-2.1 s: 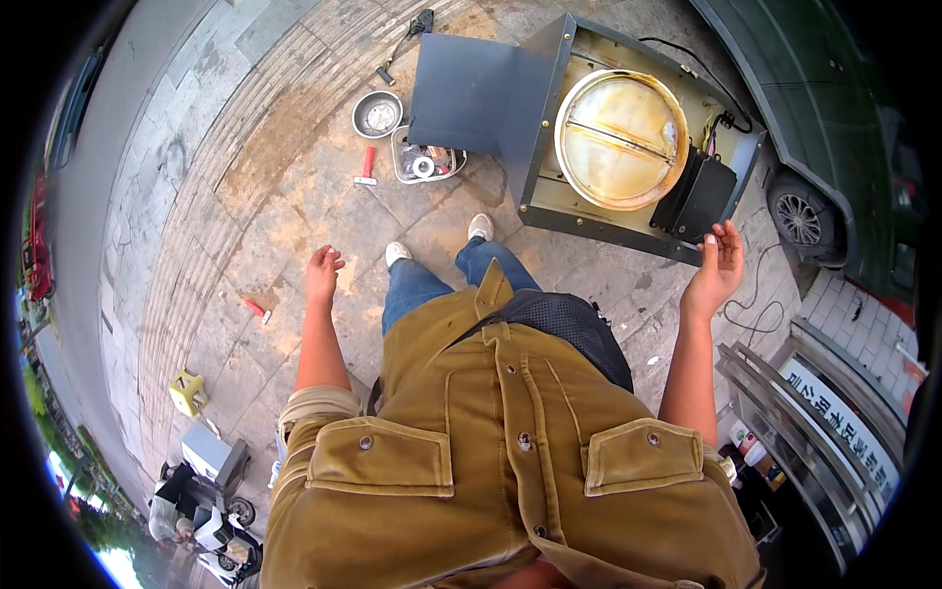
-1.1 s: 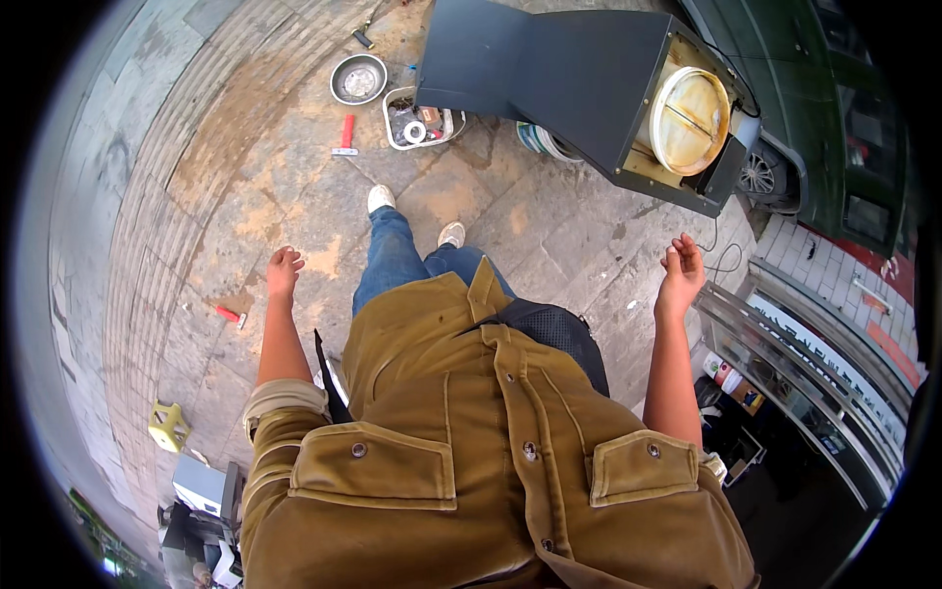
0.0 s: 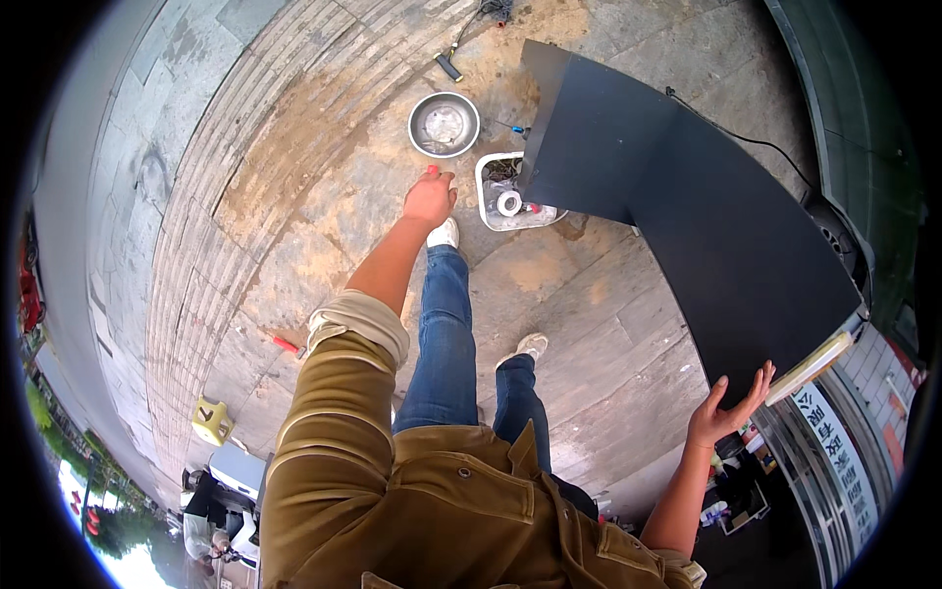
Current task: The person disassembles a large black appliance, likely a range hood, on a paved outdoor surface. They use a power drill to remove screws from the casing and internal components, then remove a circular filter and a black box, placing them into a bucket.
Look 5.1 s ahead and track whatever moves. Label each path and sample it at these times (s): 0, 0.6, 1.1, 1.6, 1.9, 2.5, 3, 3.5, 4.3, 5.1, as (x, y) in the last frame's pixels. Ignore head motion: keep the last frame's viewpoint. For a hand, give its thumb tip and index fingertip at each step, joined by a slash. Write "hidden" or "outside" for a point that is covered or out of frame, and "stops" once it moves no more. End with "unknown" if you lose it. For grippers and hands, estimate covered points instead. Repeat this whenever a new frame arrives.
teal and black cordless drill: (523, 131) (523, 131) (509, 94) (440, 101) (571, 419) (727, 556) (723, 536) (737, 522) (737, 524) (742, 536)
left hand: (454, 193)/(451, 178) (510, 142)/(510, 123) (473, 90)/(462, 88) (326, 125)/(314, 127) (363, 331)/(344, 323) (708, 536)/(717, 525) (729, 477)/(729, 462) (736, 454)/(734, 438) (736, 456)/(735, 441) (704, 432)/(700, 410)
right hand: (734, 379)/(765, 368) (638, 382)/(654, 360) (614, 391)/(624, 370) (602, 363)/(627, 328) (562, 402)/(597, 340) (700, 528)/(712, 510) (717, 526)/(728, 522) (733, 521)/(746, 512) (736, 525)/(751, 514) (755, 528)/(765, 520)

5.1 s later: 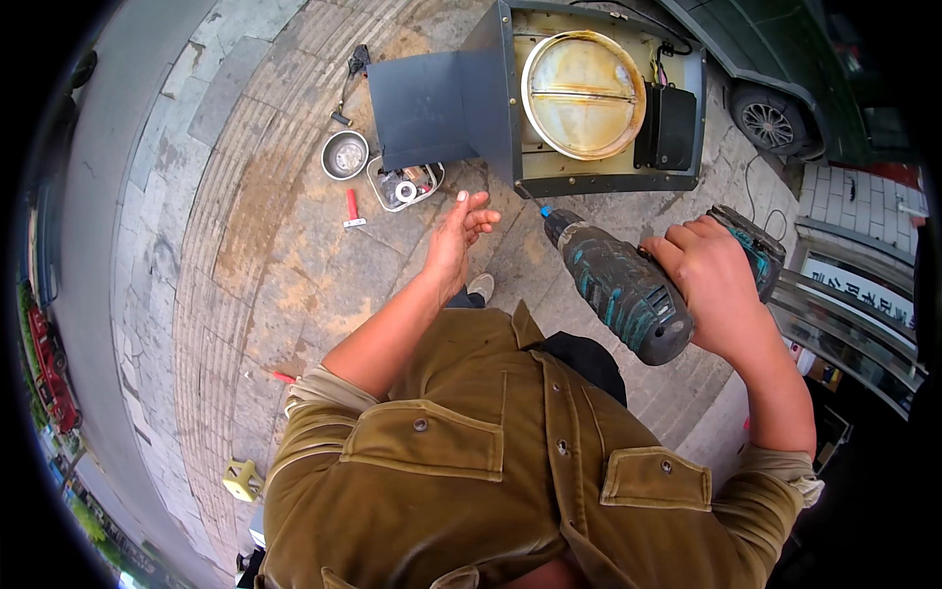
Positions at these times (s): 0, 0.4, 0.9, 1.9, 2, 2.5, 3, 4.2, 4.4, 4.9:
teal and black cordless drill: (626, 292) (597, 283) (650, 319) (633, 302) (601, 248) (604, 251) (617, 292) (597, 333) (608, 346) (595, 336)
left hand: (463, 193)/(486, 198) (439, 196)/(452, 190) (538, 220)/(547, 223) (571, 263)/(570, 233) (658, 408)/(680, 365) (710, 351)/(765, 302) (506, 102)/(499, 58) (505, 114)/(493, 89) stops
right hand: (674, 291)/(658, 255) (624, 288)/(620, 275) (672, 331)/(671, 298) (671, 279)/(656, 250) (669, 264)/(654, 235) (670, 289)/(666, 260) (657, 288)/(646, 258) (609, 339)/(620, 315) (609, 350)/(618, 334) (599, 345)/(607, 323)

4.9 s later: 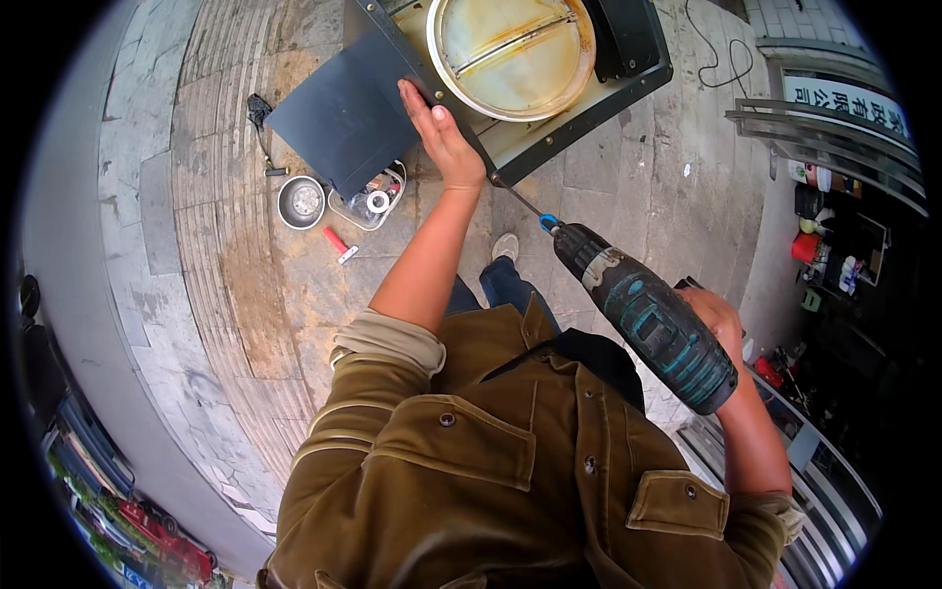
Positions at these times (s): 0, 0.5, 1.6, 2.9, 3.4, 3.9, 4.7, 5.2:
teal and black cordless drill: (652, 320) (652, 316) (661, 305) (708, 309) (691, 319) (686, 317) (680, 350) (721, 273)
small screw: (497, 178) (497, 178) (503, 186) (336, 251) hidden hidden hidden hidden
left hand: (437, 107)/(406, 84) (438, 107)/(408, 85) (496, 186)/(498, 171) (334, 250)/(340, 244) (235, 252)/(235, 242) (285, 271)/(289, 261) (649, 280)/(648, 278) (642, 199)/(633, 183)
right hand: (659, 328)/(659, 300) (657, 341)/(659, 313) (653, 339)/(657, 319) (683, 342)/(690, 319) (665, 353)/(670, 332) (659, 353)/(666, 330) (655, 351)/(679, 315) (714, 295)/(722, 279)

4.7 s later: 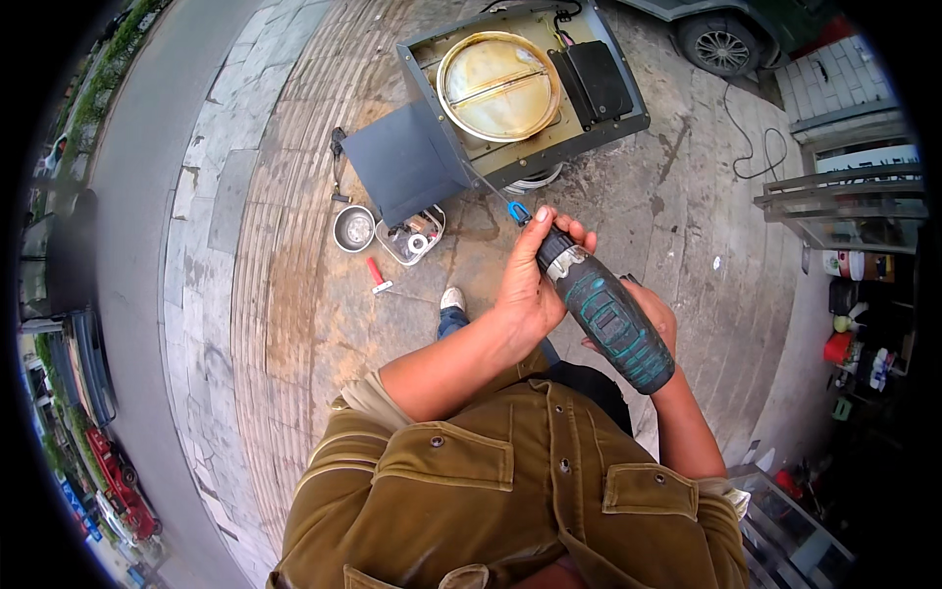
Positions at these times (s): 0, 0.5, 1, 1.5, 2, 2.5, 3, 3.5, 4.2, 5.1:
teal and black cordless drill: (606, 312) (668, 262) (657, 218) (654, 208) (644, 197) (631, 182) (642, 187) (666, 224) (692, 237) (713, 193)
small screw: hidden (520, 160) (520, 160) (520, 160) (520, 160) (520, 160) (520, 160) (520, 160) (536, 156) (286, 225)
left hand: (544, 211)/(551, 218) (577, 188)/(575, 182) (564, 170)/(559, 165) (562, 167)/(557, 164) (529, 177)/(546, 180) (458, 182)/(477, 166) (460, 186)/(478, 171) (462, 186)/(451, 179) (523, 171)/(523, 166) (291, 228)/(295, 225)
right hand: (590, 327)/(615, 290) (666, 290)/(672, 271) (665, 241)/(664, 225) (659, 218)/(660, 209) (668, 183)/(655, 165) (656, 147)/(634, 133) (665, 162)/(652, 149) (689, 212)/(673, 195) (695, 241)/(694, 230) (706, 226)/(704, 210)

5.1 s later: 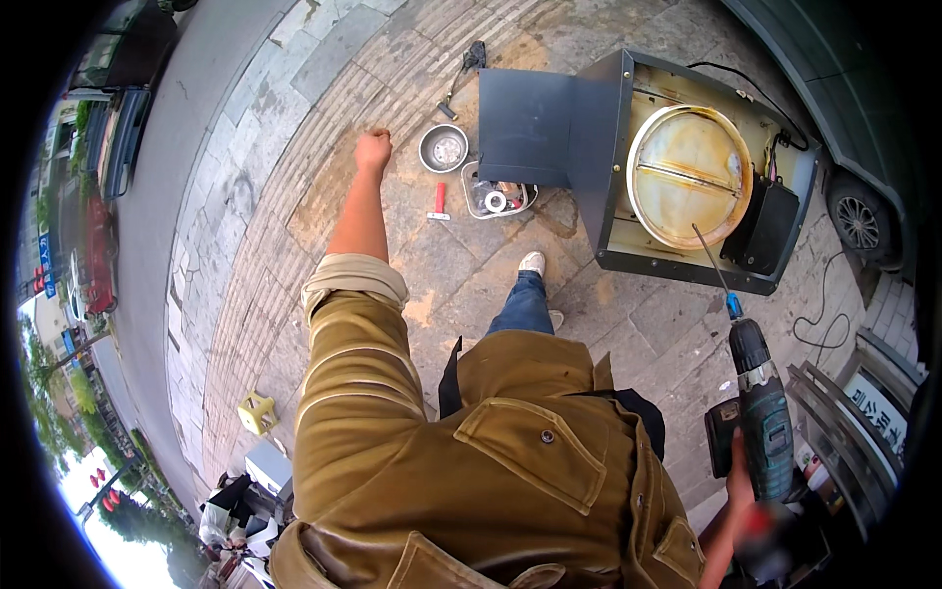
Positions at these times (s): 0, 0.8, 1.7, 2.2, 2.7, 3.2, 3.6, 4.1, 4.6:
teal and black cordless drill: (764, 418) (768, 424) (792, 410) (808, 399) (808, 396) (798, 405) (796, 412) (813, 424) (817, 407)
left hand: (383, 137)/(388, 134) (467, 121)/(474, 112) (767, 330)/(756, 313) (760, 324)/(753, 307) (707, 287)/(705, 272) (738, 296)/(746, 283) (738, 281)/(739, 280) (736, 275)/(740, 274) (763, 303)/(765, 306)
right hand: (737, 438)/(747, 421) (737, 445)/(747, 433) (794, 422)/(800, 409) (814, 414)/(821, 395) (816, 411)/(825, 389) (801, 419)/(807, 401) (795, 422)/(798, 412) (805, 436)/(811, 429) (817, 416)/(818, 409)

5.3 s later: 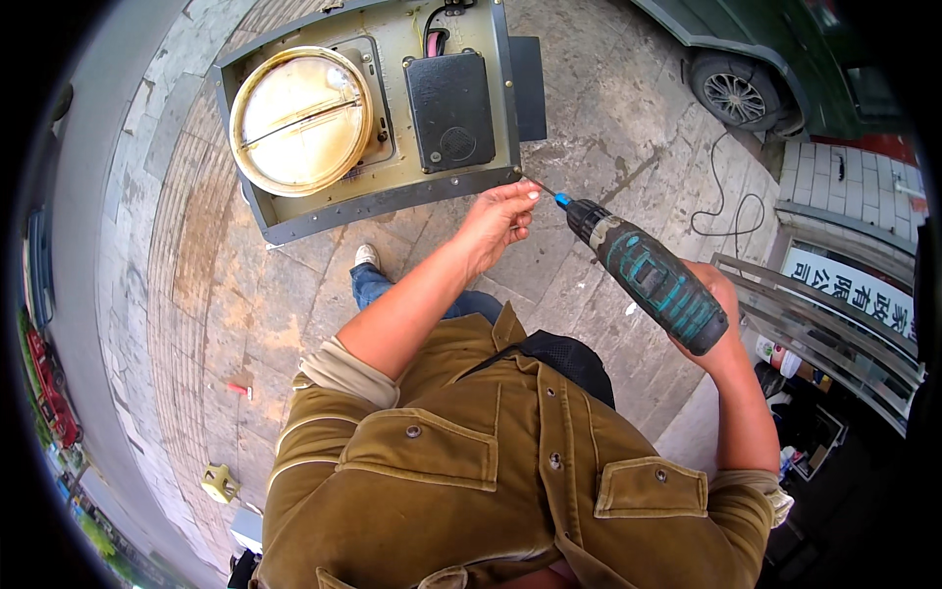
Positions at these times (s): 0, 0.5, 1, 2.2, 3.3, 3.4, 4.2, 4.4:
teal and black cordless drill: (653, 280) (652, 265) (654, 283) (703, 327) (670, 343) (672, 345) (636, 274) (625, 268)
small screw: (518, 171) (518, 171) (510, 175) (547, 166) hidden hidden hidden hidden
left hand: (536, 196)/(542, 192) (493, 214)/(500, 207) (509, 189)/(506, 169) (513, 177)/(515, 168) (498, 167)/(504, 159) (493, 167)/(500, 160) (524, 201)/(531, 188) (517, 196)/(526, 183)
right hand: (663, 295)/(667, 281) (674, 280)/(678, 251) (662, 303)/(665, 280) (686, 346)/(690, 331) (659, 365)/(675, 348) (661, 366)/(676, 349) (649, 296)/(648, 280) (637, 286)/(638, 268)

